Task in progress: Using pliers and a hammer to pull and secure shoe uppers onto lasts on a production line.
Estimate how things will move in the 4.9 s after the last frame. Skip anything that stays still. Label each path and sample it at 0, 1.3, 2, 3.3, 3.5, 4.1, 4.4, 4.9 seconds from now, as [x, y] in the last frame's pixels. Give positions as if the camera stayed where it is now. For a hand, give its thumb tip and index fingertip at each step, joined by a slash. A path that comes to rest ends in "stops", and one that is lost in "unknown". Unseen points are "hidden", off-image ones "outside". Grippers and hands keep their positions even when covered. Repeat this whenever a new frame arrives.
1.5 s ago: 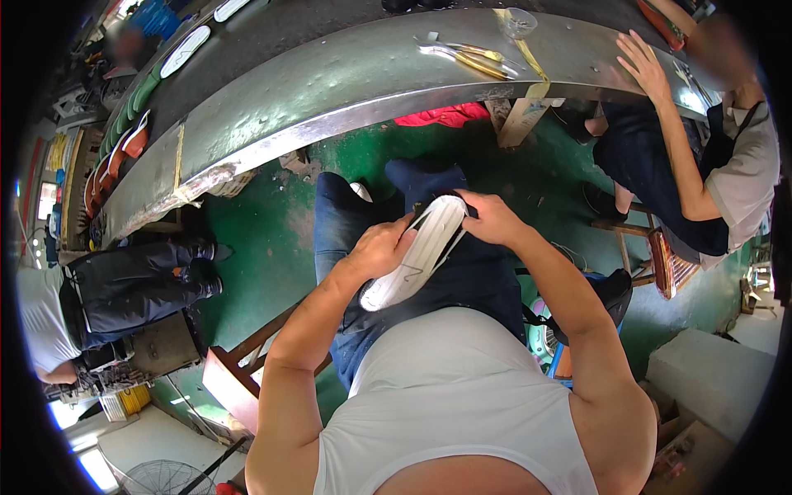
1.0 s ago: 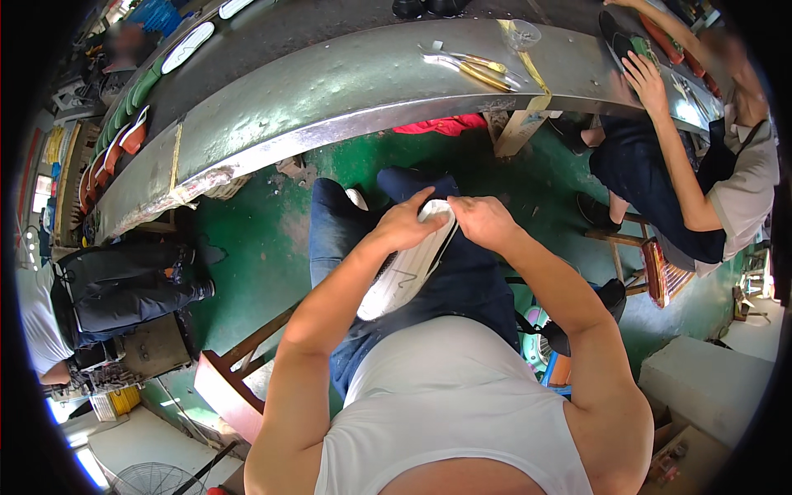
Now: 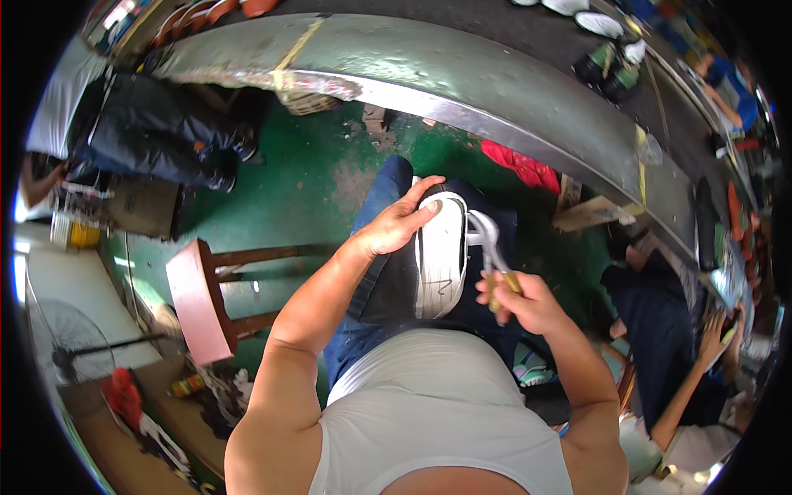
black shoe with white insole on green last: [429, 256] [463, 250] [470, 257] [470, 254] [466, 255] stops
lasting pliers with yellowish handles: [493, 260] [505, 240] [512, 258] [487, 236] [504, 250] [520, 278] [491, 278] [479, 262]
left hand: [438, 205]/[447, 183] [473, 203]/[477, 188] [449, 276]/[444, 232] [460, 274]/[461, 236] [448, 305]/[435, 247] [499, 213]/[478, 201] [449, 249]/[449, 246] [447, 234]/[456, 231]
right hand: [496, 287]/[483, 285] [503, 268]/[503, 270] [499, 276]/[509, 267] [495, 253]/[504, 260] [509, 266]/[506, 277] [514, 308]/[513, 298] [499, 305]/[500, 281] [487, 283]/[494, 282]

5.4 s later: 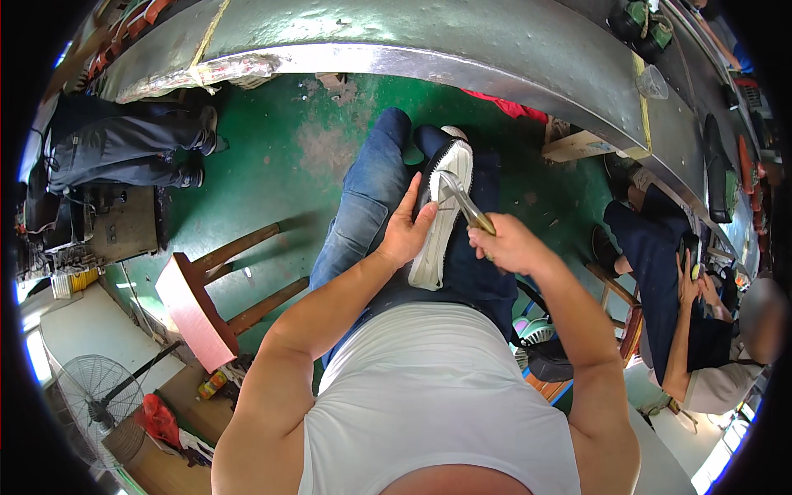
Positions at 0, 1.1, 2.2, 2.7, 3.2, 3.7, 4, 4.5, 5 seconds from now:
black shoe with white insole on green last: [442, 213] [441, 217] [448, 218] [437, 214] [487, 103] [520, 105] [547, 119] [555, 96] [560, 74]
lasting pliers with yellowish handles: [468, 205] [481, 215] [471, 272] [492, 252] [468, 265] stops
left hand: [433, 205]/[419, 176] [442, 202]/[427, 182] [432, 256]/[422, 210] [396, 249]/[408, 205] [440, 85]/[497, 97] [478, 89]/[461, 49] [575, 105]/[575, 97] [611, 73]/[576, 70] [597, 16]/[579, 60]
right hand: [472, 239]/[475, 242] [486, 245]/[490, 253] [489, 302]/[490, 296] [506, 276]/[510, 281] [505, 204]/[546, 146] [509, 195]/[574, 120] [516, 186]/[579, 103] [533, 149]/[614, 69] [535, 100]/[577, 56]

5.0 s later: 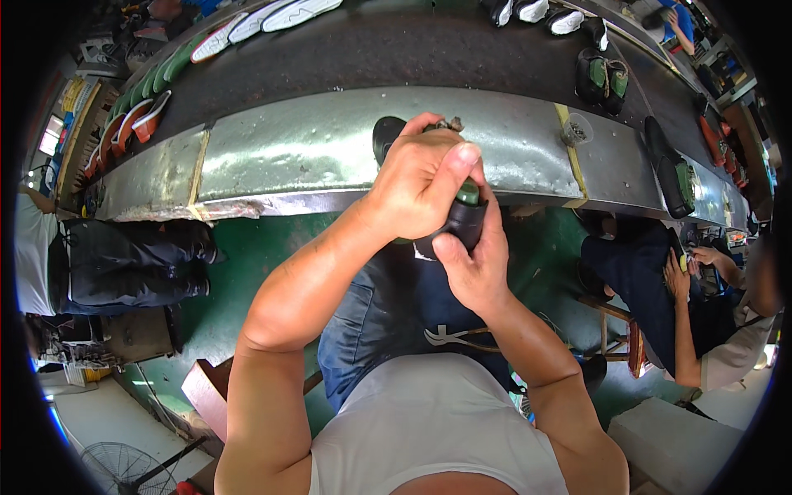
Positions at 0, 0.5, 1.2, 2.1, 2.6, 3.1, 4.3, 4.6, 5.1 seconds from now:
black shoe with white insole on green last: [455, 208] [432, 201] [514, 67] stops
lasting pliers with yellowish handles: [460, 338] [460, 338] [460, 338] [472, 73] [422, 2] outside [446, 221] [428, 233] [457, 291]
black shoe with white insole on green last: hidden outside outside outside outside outside [428, 320] [428, 313] [404, 330]
left hand: [469, 152]/[472, 183] [436, 173]/[450, 190] [389, 74]/[374, 67] [352, 87]/[343, 91] [351, 95]/[344, 92] [354, 87]/[326, 68] [420, 295]/[418, 276] [443, 274]/[434, 250] [397, 283]/[396, 252]
right hand: [439, 237]/[477, 170] [413, 257]/[457, 170] [477, 82]/[499, 56] [446, 64]/[445, 77] outside/[407, 3] outside [457, 268]/[461, 247] [460, 264]/[458, 247] [460, 339]/[454, 326]

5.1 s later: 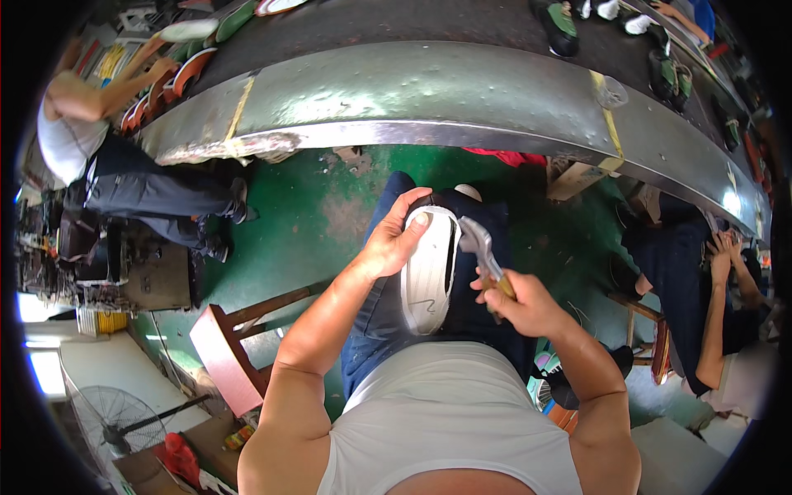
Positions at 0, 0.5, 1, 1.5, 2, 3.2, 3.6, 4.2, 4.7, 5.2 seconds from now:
lasting pliers with yellowish handles: [488, 260] [429, 253] [410, 249] [413, 216] [480, 241] [472, 257] [470, 233] [488, 258] [514, 273] [482, 266]
black shoe with white insole on green last: [428, 267] [399, 273] [396, 272] [403, 265] [438, 263] [450, 258] [449, 262] [451, 257] [447, 262] [456, 266]
left hand: [427, 217]/[429, 187] [390, 226]/[394, 199] [386, 216]/[393, 201] [393, 244]/[388, 223] [422, 278]/[432, 242] [441, 261]/[440, 231] [451, 266]/[454, 234] [426, 304]/[417, 250] [464, 204]/[448, 195] [443, 256]/[434, 264]
right hand: [488, 286]/[482, 275] [437, 280]/[436, 277] [437, 281]/[442, 268] [423, 251]/[439, 241] [473, 269]/[478, 261] [486, 275]/[489, 263] [476, 248]/[487, 244] [490, 282]/[495, 284] [508, 299]/[508, 294] [493, 294]/[493, 291]

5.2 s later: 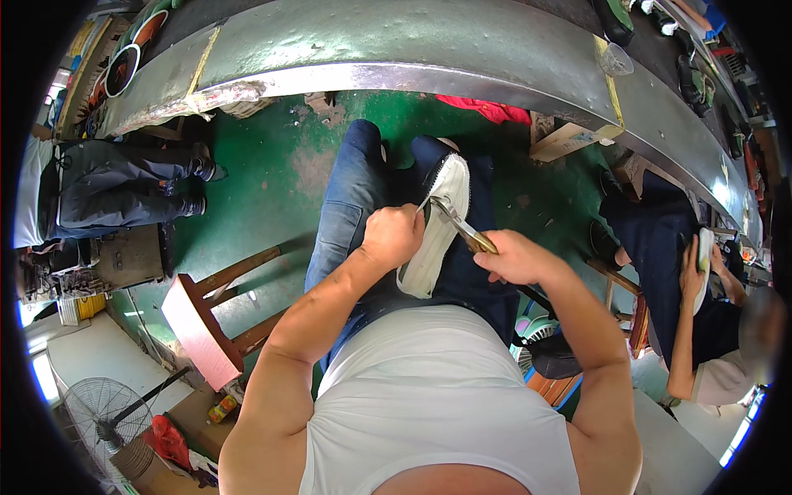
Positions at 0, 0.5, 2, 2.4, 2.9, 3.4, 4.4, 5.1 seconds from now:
lasting pliers with yellowish handles: [464, 228] [446, 228] [458, 253] [448, 246] [444, 252] [459, 279] [451, 260] [469, 272]
black shoe with white insole on green last: [436, 226] [425, 223] [432, 226] [428, 226] [430, 226] [439, 228] [438, 223] [408, 98]
left hand: [421, 214]/[411, 222] [410, 193]/[416, 186] [447, 204]/[427, 191] [440, 203]/[424, 192] [440, 203]/[426, 194] [443, 238]/[419, 191] [427, 266]/[406, 217] [365, 89]/[430, 89]
right hand: [476, 258]/[474, 254] [451, 251]/[459, 244] [484, 276]/[483, 255] [466, 271]/[463, 257] [466, 269]/[467, 258] [474, 298]/[478, 286] [462, 272]/[469, 267] [479, 273]/[487, 248]

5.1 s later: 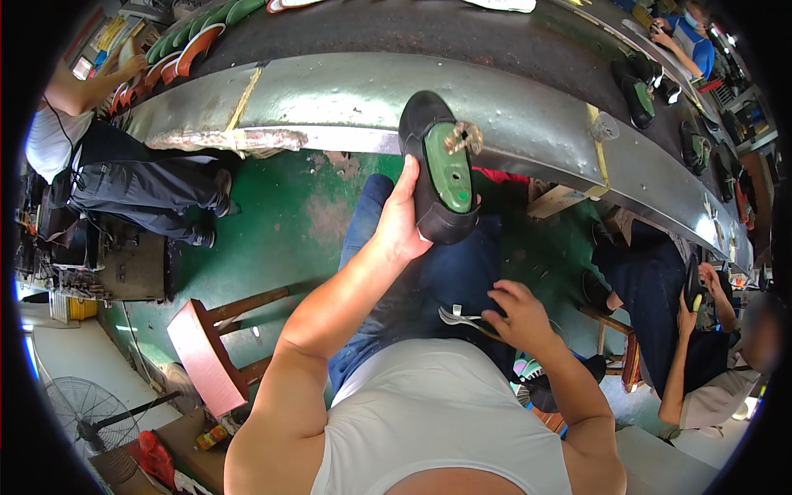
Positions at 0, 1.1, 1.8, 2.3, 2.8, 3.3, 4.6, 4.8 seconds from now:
black shoe with white insole on green last: [439, 167] [432, 134] [430, 170] [426, 175] [439, 177] [455, 134] [535, 48] [535, 48]
left hand: [407, 156]/[456, 160] [458, 197]/[387, 79] [389, 164]/[433, 166] [394, 182]/[432, 187] [409, 185]/[441, 180] [434, 137]/[444, 136] [360, 67]/[356, 63] [358, 65]/[353, 63]
right hand: [486, 314]/[493, 293] [473, 84]/[421, 83] [466, 168]/[451, 165] [482, 217]/[472, 225] [449, 229]/[464, 192] [486, 144]/[473, 143] [484, 102]/[490, 82] [479, 100]/[484, 86]

